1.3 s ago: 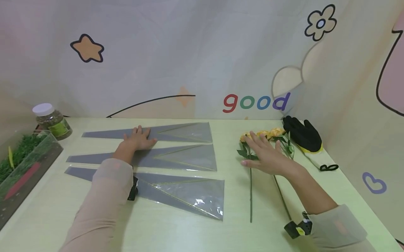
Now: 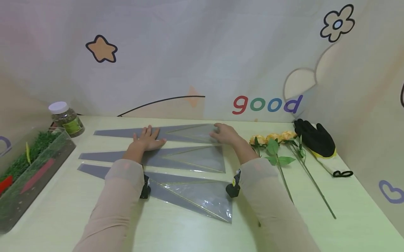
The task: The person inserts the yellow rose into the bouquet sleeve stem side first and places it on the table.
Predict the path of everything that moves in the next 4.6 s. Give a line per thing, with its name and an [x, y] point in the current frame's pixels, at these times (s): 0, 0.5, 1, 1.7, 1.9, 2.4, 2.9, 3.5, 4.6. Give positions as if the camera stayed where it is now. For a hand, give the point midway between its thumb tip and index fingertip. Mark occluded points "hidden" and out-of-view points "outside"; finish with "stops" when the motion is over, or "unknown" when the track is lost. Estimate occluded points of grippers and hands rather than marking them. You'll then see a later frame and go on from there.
yellow rose with stem: [255, 147] [255, 147] [255, 147] [255, 147] [255, 147] [255, 147] [255, 147] [255, 147] [260, 169]
right hand: [214, 129] [217, 133] [219, 135] [220, 132] [220, 132] [221, 129] [220, 131] [220, 131] [258, 155]

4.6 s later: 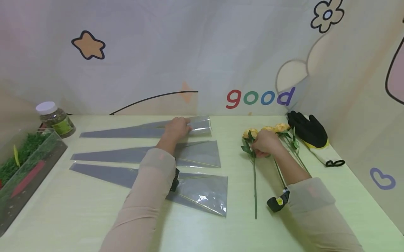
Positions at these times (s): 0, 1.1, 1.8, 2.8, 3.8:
yellow rose with stem: [254, 162] [262, 114] [254, 114] [238, 119] [229, 121]
right hand: [252, 149] [275, 102] [269, 108] [253, 111] [252, 113]

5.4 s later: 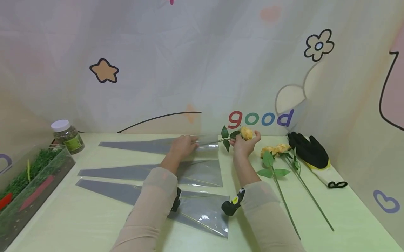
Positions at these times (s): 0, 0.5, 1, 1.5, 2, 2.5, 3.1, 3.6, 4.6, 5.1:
yellow rose with stem: [218, 141] [214, 143] [207, 143] [201, 142] [199, 141] [196, 141] [195, 142] [193, 140] [200, 140] [200, 139]
right hand: [245, 132] [238, 133] [235, 133] [231, 136] [224, 139] [221, 139] [220, 138] [218, 137] [208, 142] [208, 141]

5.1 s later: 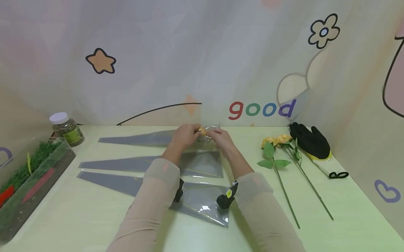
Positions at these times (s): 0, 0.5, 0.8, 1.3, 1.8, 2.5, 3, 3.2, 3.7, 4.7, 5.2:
gray clear bouquet sleeve: [167, 138] [171, 136] [168, 138] [165, 142] [157, 138] [161, 137] stops
gray clear bouquet sleeve: [150, 164] [150, 164] [150, 164] [150, 164] [150, 164] [150, 164] [150, 164] [162, 166] stops
yellow rose with stem: [200, 132] [202, 130] [200, 131] [196, 133] [182, 132] [174, 133] stops
left hand: [202, 134] [207, 130] [205, 130] [198, 136] [186, 128] [152, 155] [153, 164] [152, 163] [152, 163] [150, 160] [159, 152]
right hand: [209, 133] [208, 132] [213, 132] [218, 135] [223, 135] [219, 159] [218, 162] [218, 163] [216, 159] [220, 156] [220, 157]

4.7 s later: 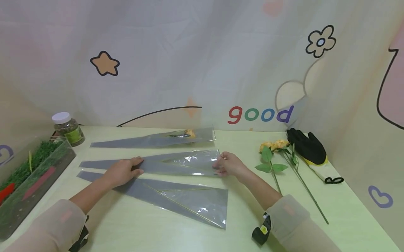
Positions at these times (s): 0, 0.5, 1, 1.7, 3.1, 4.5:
yellow rose with stem: [273, 171] [273, 171] [273, 171] [273, 171] [266, 173] [267, 150]
left hand: [150, 161] [159, 154] [203, 157] [207, 157] [208, 154] [209, 153]
right hand: [219, 159] [219, 159] [219, 159] [218, 159] [262, 159] [272, 135]

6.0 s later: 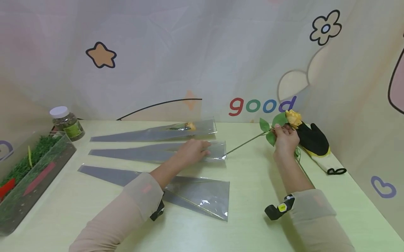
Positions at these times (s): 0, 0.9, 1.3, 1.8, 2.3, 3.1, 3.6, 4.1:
yellow rose with stem: [259, 136] [254, 136] [253, 136] [248, 137] [240, 137] [232, 140] [225, 141] [222, 142]
right hand: [276, 123] [277, 122] [276, 123] [278, 124] [271, 125] [262, 125] [255, 131] [252, 135]

